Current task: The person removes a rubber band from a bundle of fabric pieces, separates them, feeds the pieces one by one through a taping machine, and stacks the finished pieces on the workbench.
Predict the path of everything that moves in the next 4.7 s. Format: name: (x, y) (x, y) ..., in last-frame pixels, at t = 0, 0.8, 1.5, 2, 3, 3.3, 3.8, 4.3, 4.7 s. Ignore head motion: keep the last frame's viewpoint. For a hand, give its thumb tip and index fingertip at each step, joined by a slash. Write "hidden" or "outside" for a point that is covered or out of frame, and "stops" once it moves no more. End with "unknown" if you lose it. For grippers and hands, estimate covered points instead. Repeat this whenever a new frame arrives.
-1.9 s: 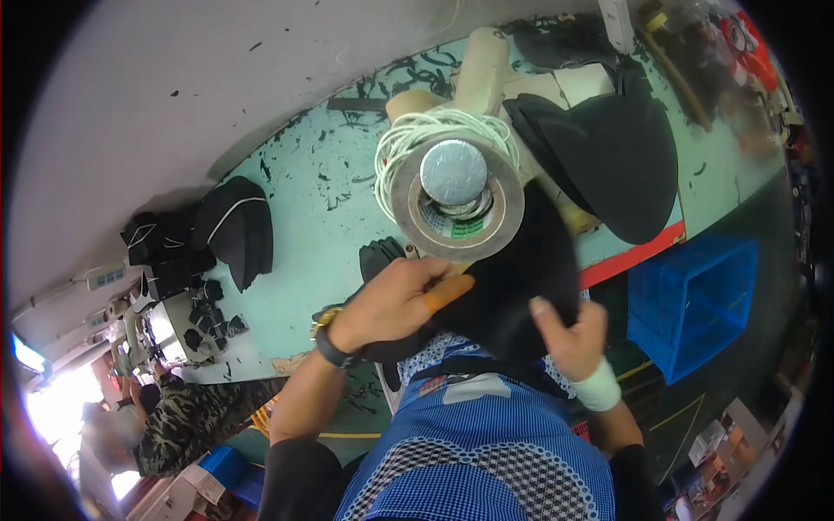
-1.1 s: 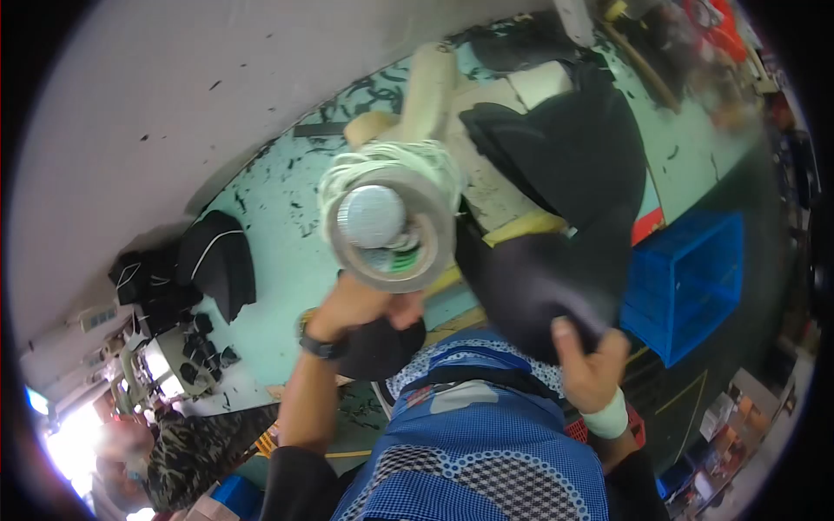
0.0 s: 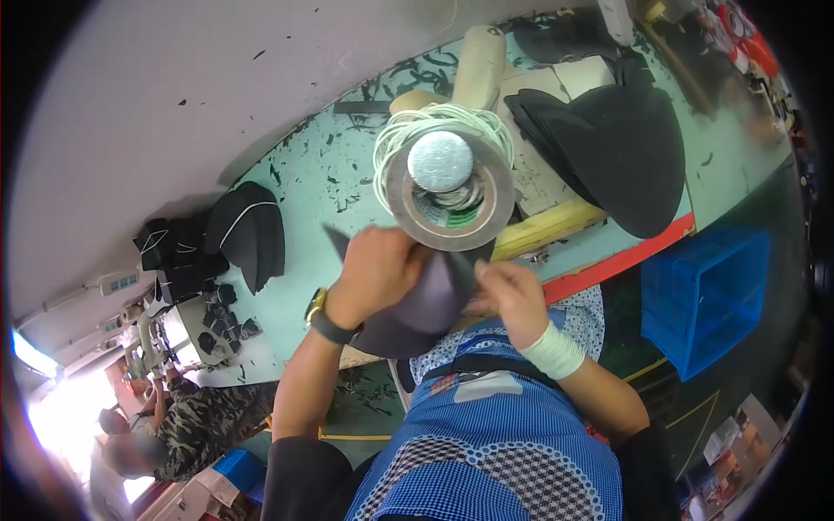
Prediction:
black fabric piece: (424, 297) (532, 228) (648, 149) (639, 135) (611, 136) stops
black fabric piece: hidden (409, 320) (409, 320) (409, 320) (433, 308) (400, 323) (442, 320) (534, 261) (534, 226)
left hand: (434, 239)/(417, 239) (451, 239)/(452, 262) (553, 286)/(547, 271) (613, 162)/(564, 133) (456, 310)/(422, 304) (378, 306)/(362, 300) (429, 300)/(426, 298) (442, 265)/(446, 259) (447, 238)/(446, 254)
right hand: (472, 274)/(469, 293) (575, 232)/(574, 229) (645, 236)/(674, 198) (686, 128)/(680, 112) (707, 199)/(707, 177) (569, 325)/(567, 309) (483, 282)/(477, 285) (563, 278)/(558, 275) (560, 234)/(562, 237)

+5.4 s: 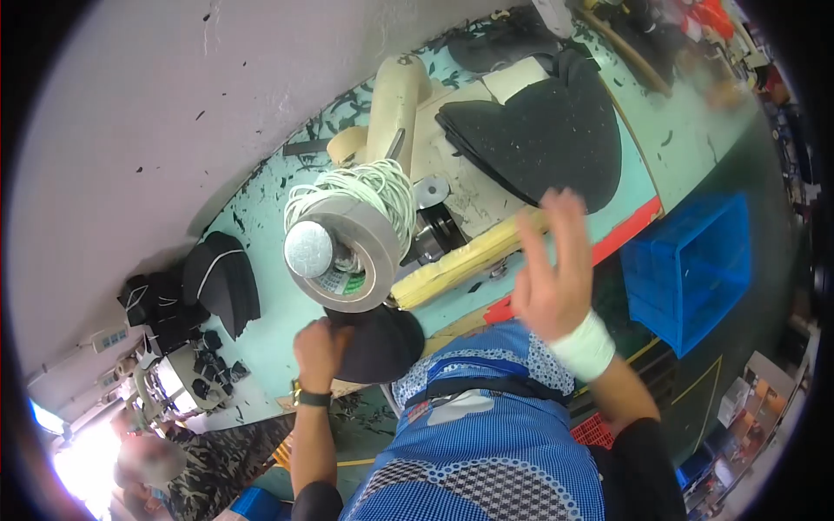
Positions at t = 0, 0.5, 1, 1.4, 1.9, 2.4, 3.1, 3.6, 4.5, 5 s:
black fabric piece: (374, 344) (409, 343) (459, 305) (472, 255) (633, 222) (559, 141) (559, 141) (559, 141) hidden hidden
black fabric piece: hidden hidden hidden (380, 351) (380, 351) (424, 335) (452, 315) (472, 248) (572, 136) (542, 143)
left hand: (350, 334)/(336, 330) (395, 333)/(397, 334) (420, 294)/(413, 293) (396, 271)/(398, 277) (374, 312)/(367, 324) (397, 342)/(390, 338) (429, 283)/(423, 277) (397, 271)/(397, 283) (362, 322)/(334, 313) (346, 330)/(328, 323)
right hand: (537, 256)/(522, 219) (424, 297)/(429, 310) (501, 297)/(499, 298) (495, 256)/(496, 250) (667, 301)/(671, 280) (433, 333)/(439, 336) (480, 301)/(475, 300) (494, 246)/(492, 240) (608, 147)/(645, 119) (588, 153)/(611, 120)

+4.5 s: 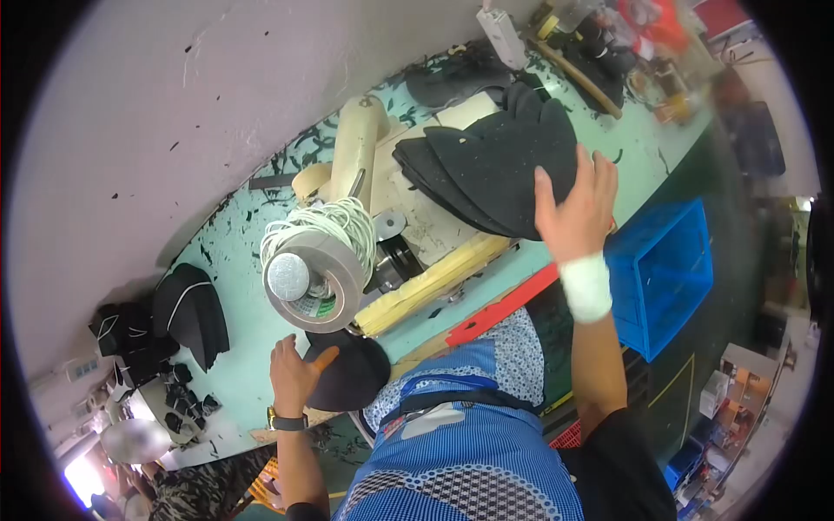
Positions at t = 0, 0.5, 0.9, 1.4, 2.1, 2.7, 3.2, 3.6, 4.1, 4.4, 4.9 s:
black fabric piece: (516, 167) (487, 176) (487, 176) (487, 176) (487, 176) hidden hidden hidden hidden hidden hidden
black fabric piece: (349, 373) (343, 371) (369, 368) (391, 336) (455, 267) (495, 177) (495, 177) (495, 177) (495, 177) (495, 177) hidden
black fabric piece: hidden hidden hidden hidden (352, 377) (346, 368) (364, 364) (447, 298) (447, 268) (659, 231) (502, 171)
left hand: (329, 350)/(302, 342) (314, 359)/(297, 353) (362, 361)/(359, 354) (376, 305)/(366, 309) (371, 296)/(374, 309) (328, 374)/(317, 370) (357, 340)/(356, 342) (368, 336)/(370, 341) (377, 295)/(385, 313) (300, 322)/(311, 326) (359, 299)/(311, 225)
right hand: (550, 174)/(584, 144) (531, 180)/(550, 150) (400, 333)/(409, 348) (416, 336)/(420, 337) (483, 298)/(479, 292) (421, 358)/(411, 340) (385, 312)/(390, 324) (467, 311)/(466, 303) (470, 276)/(470, 271) (599, 284)/(604, 255) (447, 215)/(465, 132)

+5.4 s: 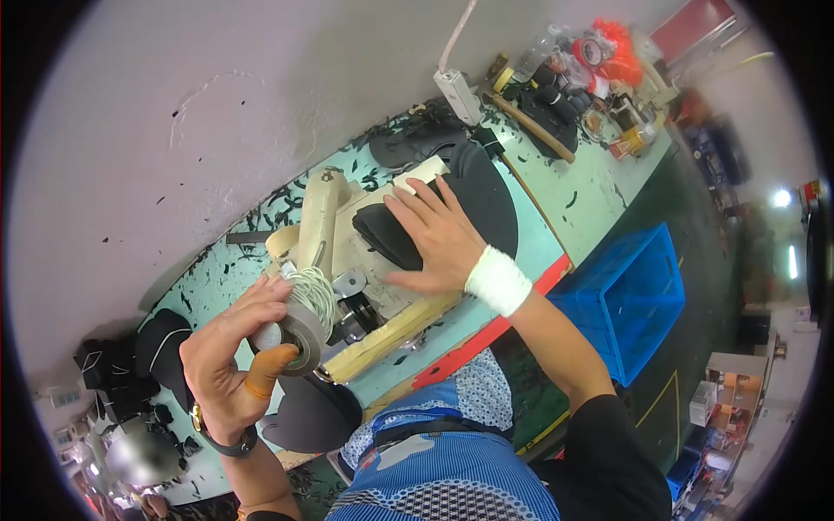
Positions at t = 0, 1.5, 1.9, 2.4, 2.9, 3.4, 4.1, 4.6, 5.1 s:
black fabric piece: (313, 414) (340, 416) (369, 375) (389, 333) (548, 214) (438, 237) (438, 237) (438, 237) hidden
black fabric piece: hidden hidden hidden (317, 414) (317, 414) (343, 416) (394, 367) (379, 329) (462, 230)
left hand: (305, 356)/(278, 308) (332, 392)/(322, 397) (346, 353)/(336, 348) (324, 350)/(330, 363) (304, 381)/(294, 381) (333, 417)/(332, 409) (342, 379)/(340, 389) (323, 359)/(333, 371) (305, 391)/(282, 392)
right hand: (394, 274)/(390, 198) (357, 362)/(358, 378) (395, 377)/(399, 383) (406, 324)/(407, 319) (539, 306)/(541, 283) (365, 405)/(363, 397) (424, 365)/(425, 366) (402, 322)/(406, 319) (458, 276)/(456, 246)

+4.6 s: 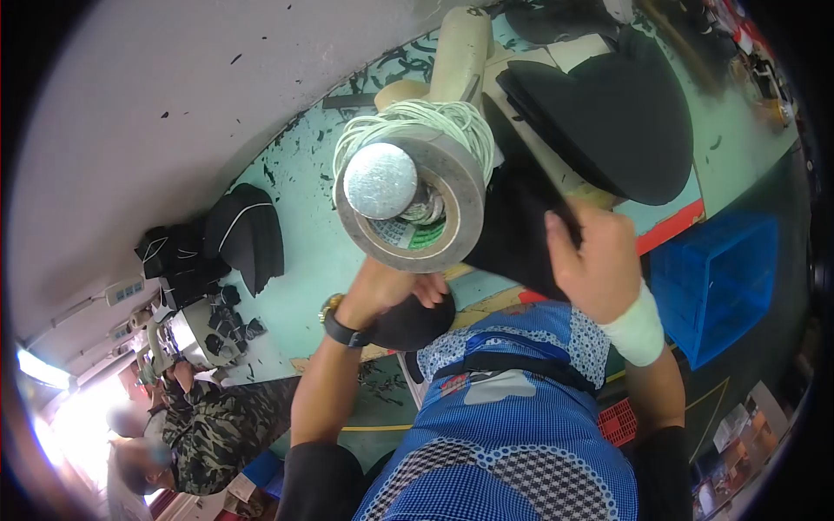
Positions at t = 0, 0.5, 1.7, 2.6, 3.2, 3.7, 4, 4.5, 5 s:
black fabric piece: (519, 221) (653, 119) (630, 130) hidden hidden hidden hidden hidden hidden
black fabric piece: (414, 322) (411, 313) (549, 250) (655, 125) (635, 124) (635, 124) (635, 124) (635, 124) hidden
black fabric piece: hidden hidden (418, 327) (411, 312) (459, 305) (483, 282) (533, 244) (623, 255) (673, 119)
left hand: (432, 248)/(440, 266) (396, 283)/(368, 280) (452, 274)/(449, 288) (411, 284)/(387, 280) (437, 297)/(435, 295) (463, 249)/(453, 244) (442, 249)/(444, 266) (441, 256)/(441, 279) (414, 299)/(374, 281)
right hand: (559, 218)/(562, 216) (636, 177)/(639, 138) (589, 276)/(585, 269) (670, 198)/(680, 148) (481, 278)/(488, 295) (510, 284)/(515, 294) (580, 248)/(578, 246) (632, 315)/(639, 291) (693, 169)/(732, 139)

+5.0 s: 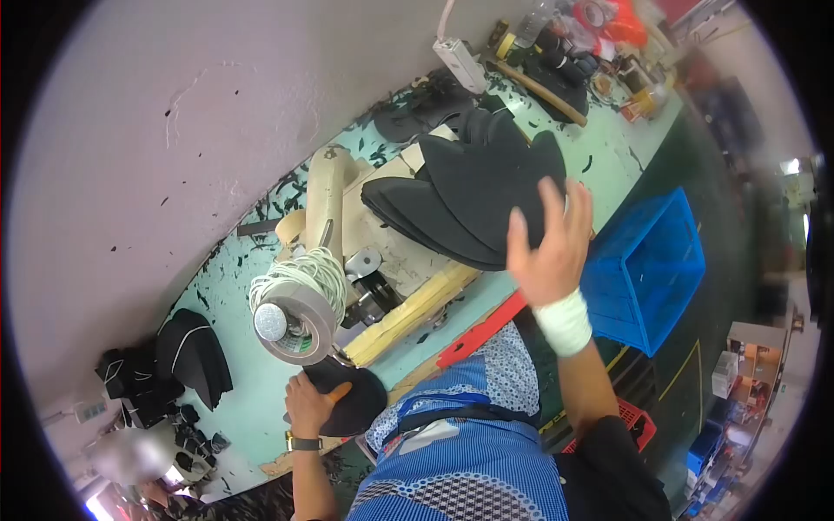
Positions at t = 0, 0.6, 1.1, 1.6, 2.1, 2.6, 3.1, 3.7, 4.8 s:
black fabric piece: (495, 185) (454, 199) (438, 217) (438, 217) (438, 217) (438, 217) hidden hidden hidden
black fabric piece: (347, 399) (342, 399) (359, 390) (364, 375) (403, 310) (551, 297) (478, 198) stops
black fabric piece: hidden hidden hidden hidden (342, 406) (342, 406) (346, 397) (355, 401) (362, 398)
left hand: (346, 388)/(309, 380) (351, 395)/(310, 382) (352, 393)/(350, 393) (345, 331)/(338, 331) (345, 337)/(351, 342) (336, 359)/(340, 370) (346, 398)/(310, 376) (352, 407)/(346, 400) (351, 387)/(354, 382)
right hand: (525, 216)/(554, 175) (492, 193)/(514, 153) (385, 382)/(397, 384) (383, 367)/(387, 371) (416, 319)/(420, 318) (522, 342)/(529, 316) (393, 327)/(391, 320) (387, 317)/(390, 309) (381, 366)/(395, 373)

